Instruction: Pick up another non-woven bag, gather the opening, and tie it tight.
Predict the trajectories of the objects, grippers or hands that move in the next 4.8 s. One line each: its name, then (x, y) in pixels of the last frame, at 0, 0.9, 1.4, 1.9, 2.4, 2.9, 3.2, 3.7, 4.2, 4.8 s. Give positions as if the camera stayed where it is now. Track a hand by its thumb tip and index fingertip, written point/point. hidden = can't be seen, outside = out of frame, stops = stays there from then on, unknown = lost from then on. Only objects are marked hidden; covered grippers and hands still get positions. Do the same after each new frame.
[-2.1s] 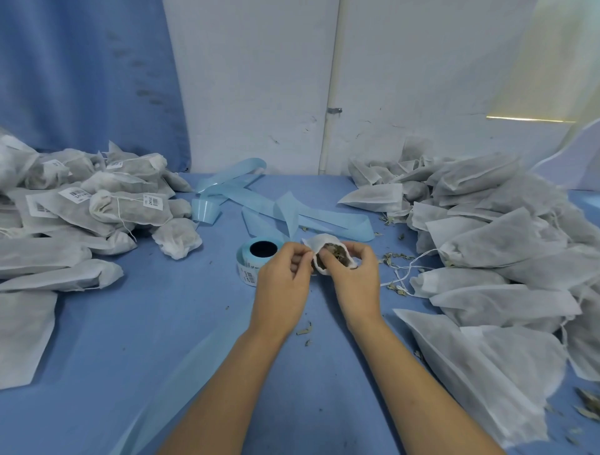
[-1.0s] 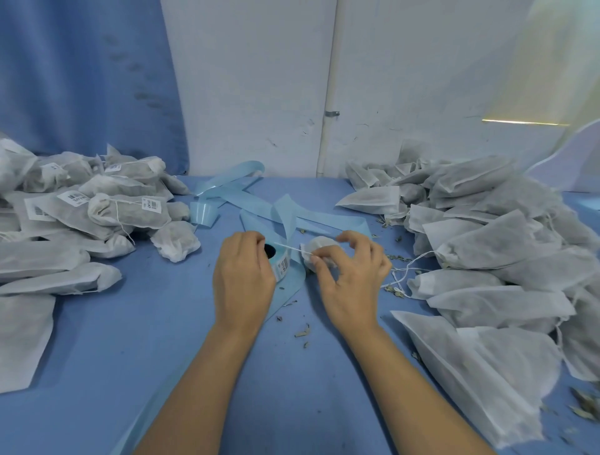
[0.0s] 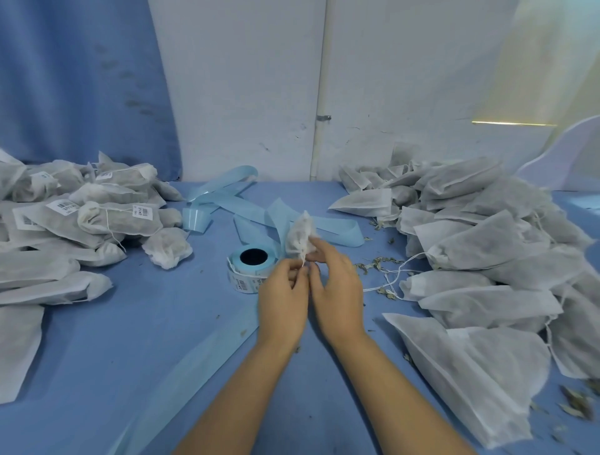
white non-woven drawstring bag: (301, 236) (313, 236) (319, 236) (299, 249) (297, 247) (303, 255) (304, 255) (304, 251) (305, 251) (312, 254)
left hand: (300, 264)/(307, 263) (310, 277)/(319, 260) (301, 266)/(305, 265) (307, 270)/(314, 253) (303, 262)/(313, 260) (286, 255)/(294, 264) (286, 256)/(294, 265) (288, 259)/(300, 260) (284, 259)/(296, 256) (282, 264)/(290, 259)
right hand: (311, 265)/(305, 241) (311, 266)/(306, 265) (320, 258)/(315, 260) (320, 266)/(315, 274) (322, 270)/(306, 242) (314, 271)/(300, 266) (311, 281)/(293, 275) (305, 274)/(287, 267) (308, 270)/(285, 267) (304, 279)/(286, 270)

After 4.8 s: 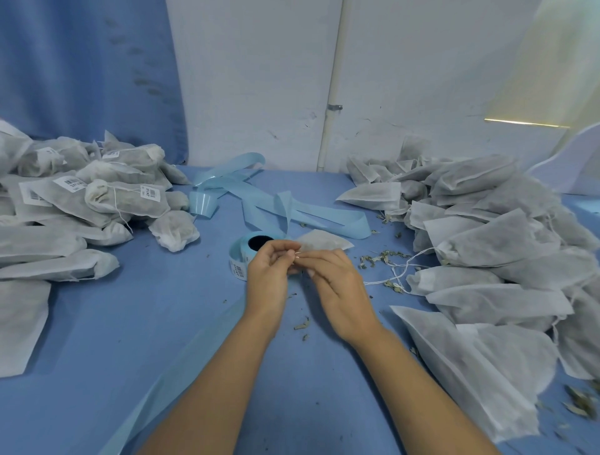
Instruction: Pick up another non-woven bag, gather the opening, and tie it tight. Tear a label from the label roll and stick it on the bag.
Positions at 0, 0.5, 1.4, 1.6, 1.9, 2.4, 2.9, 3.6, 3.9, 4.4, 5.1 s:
white non-woven drawstring bag: (322, 243) (323, 246) (320, 247) (319, 247) (321, 246) (315, 220) (299, 227) (299, 235) (295, 236) (282, 225) (263, 262)
left hand: (290, 252)/(299, 247) (292, 258)/(304, 253) (307, 256)/(316, 257) (305, 256)/(314, 257) (298, 280)/(317, 254) (293, 236)/(295, 211) (270, 231)/(280, 201) (295, 239)/(271, 197) (293, 225)/(256, 197) (280, 211)/(263, 205) (254, 240)/(261, 229)
right hand: (313, 268)/(295, 258) (327, 260)/(314, 250) (335, 250)/(342, 233) (336, 250)/(339, 231) (339, 247)/(336, 229) (323, 246)/(323, 228) (310, 247)/(309, 244) (310, 245)/(311, 248) (306, 245)/(305, 251) (318, 251)/(321, 249) (293, 265)/(268, 236)

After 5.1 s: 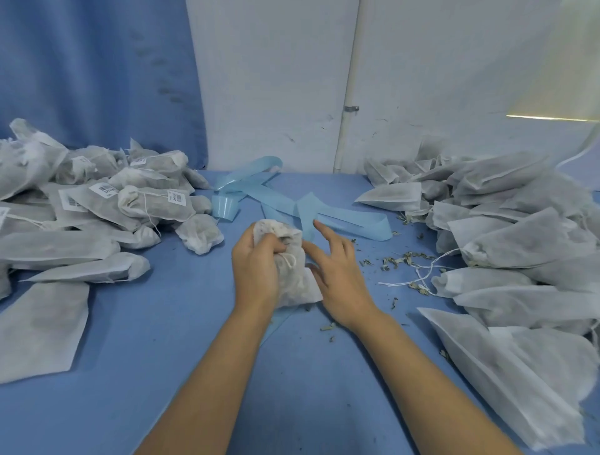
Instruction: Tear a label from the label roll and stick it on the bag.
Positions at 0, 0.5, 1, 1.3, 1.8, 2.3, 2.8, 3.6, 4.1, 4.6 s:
white non-woven drawstring bag: (289, 264) (280, 284) (288, 286) (297, 286) (307, 293) (307, 293) (305, 267) (294, 257) (291, 254) (307, 237)
blue roll of barcode labels: (289, 254) (288, 253) (265, 247) (256, 252) (251, 255) stops
white barcode label: hidden (325, 259) (327, 254) (328, 252) (330, 252) (332, 251) (346, 236) (308, 275) (305, 271) (320, 257)
left hand: (280, 242)/(287, 232) (266, 261)/(272, 269) (283, 255)/(296, 266) (298, 261)/(303, 276) (306, 274)/(323, 263) (306, 273)/(326, 261) (305, 249)/(303, 214) (302, 241)/(291, 212) (297, 236)/(288, 211) (312, 223)/(303, 217)
right hand: (317, 267)/(291, 238) (345, 253)/(340, 255) (348, 249)/(345, 250) (352, 249)/(346, 245) (328, 259)/(325, 239) (337, 248)/(333, 244) (360, 248)/(355, 234) (316, 259)/(317, 229) (297, 266)/(313, 226) (304, 253)/(329, 224)

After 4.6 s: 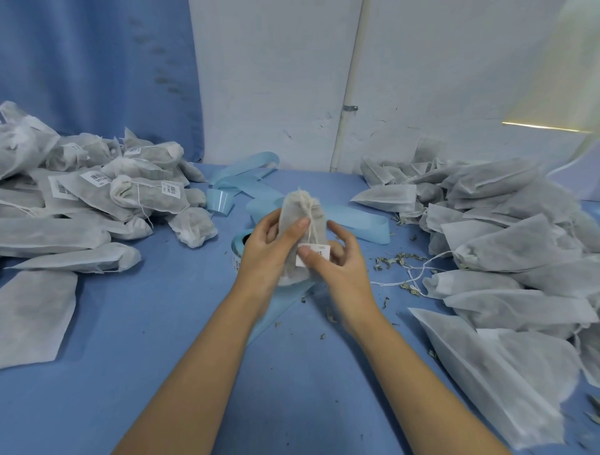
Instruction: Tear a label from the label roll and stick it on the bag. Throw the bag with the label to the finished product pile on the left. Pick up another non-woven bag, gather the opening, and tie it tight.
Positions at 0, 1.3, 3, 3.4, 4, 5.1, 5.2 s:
white non-woven drawstring bag: (302, 235) (309, 232) (147, 154) stops
white non-woven drawstring bag: (472, 282) (472, 282) hidden (397, 232) (372, 230) (344, 230) (343, 229)
white barcode label: (314, 254) (315, 239) hidden hidden hidden hidden hidden
left hand: (307, 220)/(298, 213) (305, 232)/(302, 252) unknown
right hand: (298, 249)/(324, 222) (324, 234)/(312, 237) unknown

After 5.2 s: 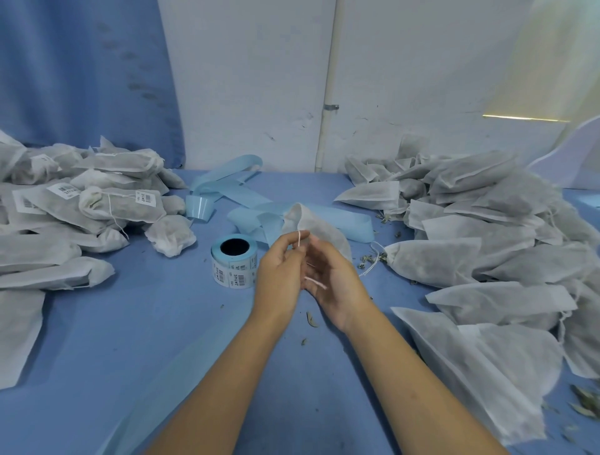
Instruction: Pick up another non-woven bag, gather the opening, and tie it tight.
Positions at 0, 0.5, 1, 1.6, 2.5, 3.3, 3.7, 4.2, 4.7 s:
white non-woven drawstring bag: (318, 231) (324, 227) (353, 231) (335, 216) (325, 237) (320, 235) (317, 234) (307, 227) (303, 240)
left hand: (301, 247)/(311, 233) (289, 255)/(294, 232) (258, 251)/(259, 232) (280, 238)/(297, 229) (301, 259)/(312, 245) (299, 264)/(303, 261) (305, 255)/(311, 242) (297, 245)/(313, 235) (295, 244)/(309, 253)
right hand: (304, 238)/(291, 247) (310, 238)/(309, 235) (329, 232)/(326, 227) (308, 252)/(304, 243) (304, 256)/(300, 253) (318, 245)/(312, 252) (323, 246)/(322, 259) (325, 259)/(309, 230) (319, 250)/(305, 235)

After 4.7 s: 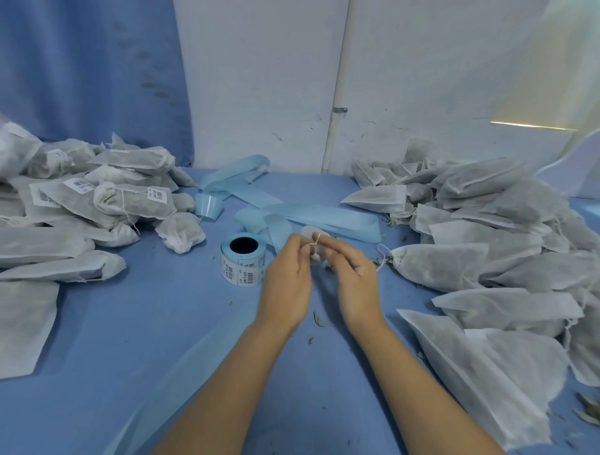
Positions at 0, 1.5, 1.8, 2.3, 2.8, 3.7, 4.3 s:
white non-woven drawstring bag: (314, 240) (318, 249) (315, 251) (316, 252) (317, 248) (295, 233) (297, 227)
left hand: (304, 244)/(318, 253) (299, 240)/(312, 245) (301, 244)/(312, 251) (305, 251)/(312, 264) (308, 272)/(316, 251) (264, 230)/(271, 207) (282, 222)/(265, 194)
right hand: (328, 251)/(314, 236) (326, 248)/(309, 237) (336, 238)/(324, 223) (334, 239)/(327, 226) (335, 235)/(334, 218) (324, 240)/(319, 230) (315, 239)/(315, 237)

